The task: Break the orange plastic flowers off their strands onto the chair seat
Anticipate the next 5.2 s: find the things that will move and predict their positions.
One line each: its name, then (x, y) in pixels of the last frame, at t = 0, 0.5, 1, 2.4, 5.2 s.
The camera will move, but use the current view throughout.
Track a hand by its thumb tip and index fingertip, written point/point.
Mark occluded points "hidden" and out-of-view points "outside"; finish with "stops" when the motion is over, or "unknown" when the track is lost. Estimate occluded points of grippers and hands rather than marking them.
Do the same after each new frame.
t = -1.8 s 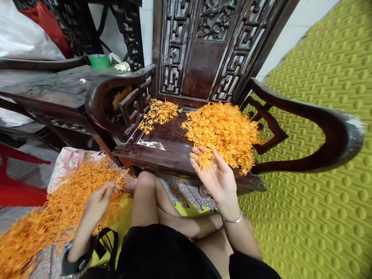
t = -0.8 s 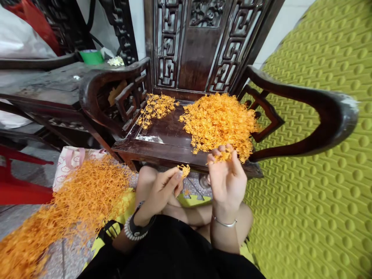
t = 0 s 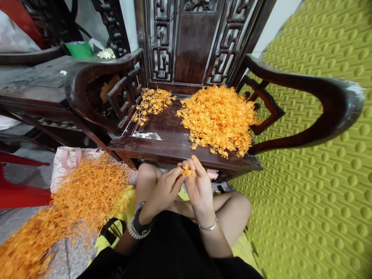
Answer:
handful of orange plastic flowers: (188, 172) (212, 169) hidden hidden hidden
bunch of orange plastic flower strands: (152, 103) (152, 103) (152, 103) (152, 103) (143, 130)
left hand: (184, 175)/(185, 180) (182, 169)/(181, 182) (228, 106)/(227, 106) (221, 111)/(214, 130) (131, 124)/(139, 130)
right hand: (193, 156)/(196, 161) (228, 151)/(229, 154) (247, 88)/(242, 91) (259, 92)/(255, 94) unknown

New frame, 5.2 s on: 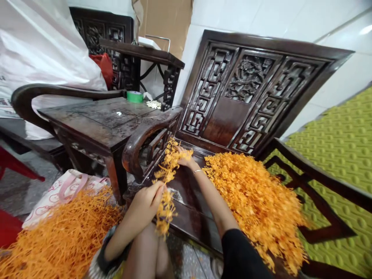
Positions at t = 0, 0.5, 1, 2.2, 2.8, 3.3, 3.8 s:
bunch of orange plastic flower strands: (166, 190) (149, 231) outside outside outside outside outside

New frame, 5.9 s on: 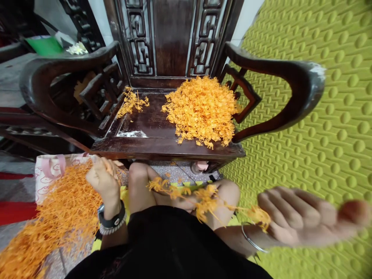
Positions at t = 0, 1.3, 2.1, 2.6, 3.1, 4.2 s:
bunch of orange plastic flower strands: (201, 200) (158, 201) (150, 173) (151, 188) (153, 191) (145, 214)
left hand: (97, 155)/(111, 173) (164, 183)/(159, 198) (146, 153)/(154, 154) (162, 173)/(164, 166) (165, 186)/(169, 190) (148, 196)/(149, 215)

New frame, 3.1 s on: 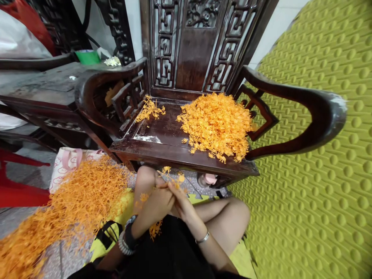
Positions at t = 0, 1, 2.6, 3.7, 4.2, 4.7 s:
bunch of orange plastic flower strands: (163, 198) (156, 218) (184, 188) (168, 221) (176, 204) (183, 190)
left hand: (175, 194)/(177, 199) (161, 201)/(159, 221) (180, 190)/(186, 200) (164, 225)/(146, 245) unknown
right hand: (168, 185)/(164, 188) (276, 109)/(270, 114) (205, 179)/(190, 160) (268, 197)/(266, 222) unknown

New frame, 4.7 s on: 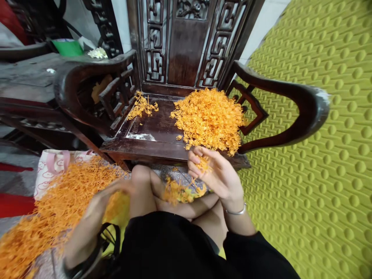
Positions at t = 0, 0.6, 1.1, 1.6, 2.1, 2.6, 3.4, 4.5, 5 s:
bunch of orange plastic flower strands: (181, 188) (195, 222) (194, 242) (168, 212) (171, 198) (149, 211) (171, 192) (166, 223) (168, 221)
left hand: (121, 196)/(133, 192) (203, 202)/(187, 217) (198, 227)/(173, 240) (174, 196)/(163, 213) (172, 186)/(171, 201) (154, 188)/(153, 205) (160, 170)/(165, 157) (172, 224)/(161, 249) (169, 219)/(159, 242)
right hand: (203, 148)/(205, 157) (253, 166)/(233, 191) (261, 177)/(244, 205) (262, 107)/(255, 124) (196, 134)/(189, 142) unknown

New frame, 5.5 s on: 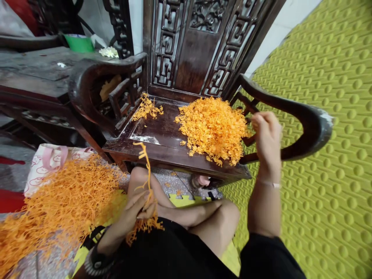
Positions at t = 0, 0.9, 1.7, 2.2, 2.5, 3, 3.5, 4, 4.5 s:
bunch of orange plastic flower strands: (146, 205) (145, 189) (152, 193) (169, 222) (196, 210) (201, 215) (188, 227) (178, 220) (176, 235)
left hand: (149, 191)/(145, 209) (140, 168)/(150, 180) (140, 173)/(153, 175) (156, 203)/(157, 216) (152, 194)/(152, 210) (106, 194)/(113, 190) (187, 201)/(194, 207) (181, 193)/(187, 206) (179, 203)/(174, 220)
right hand: (253, 109)/(248, 113) (153, 195)/(155, 186) (164, 186)/(163, 190) (186, 202)/(196, 204) (200, 183)/(201, 189) (198, 184)/(199, 193) (198, 201)/(199, 195) (198, 183)/(192, 167) (216, 171)/(213, 193)

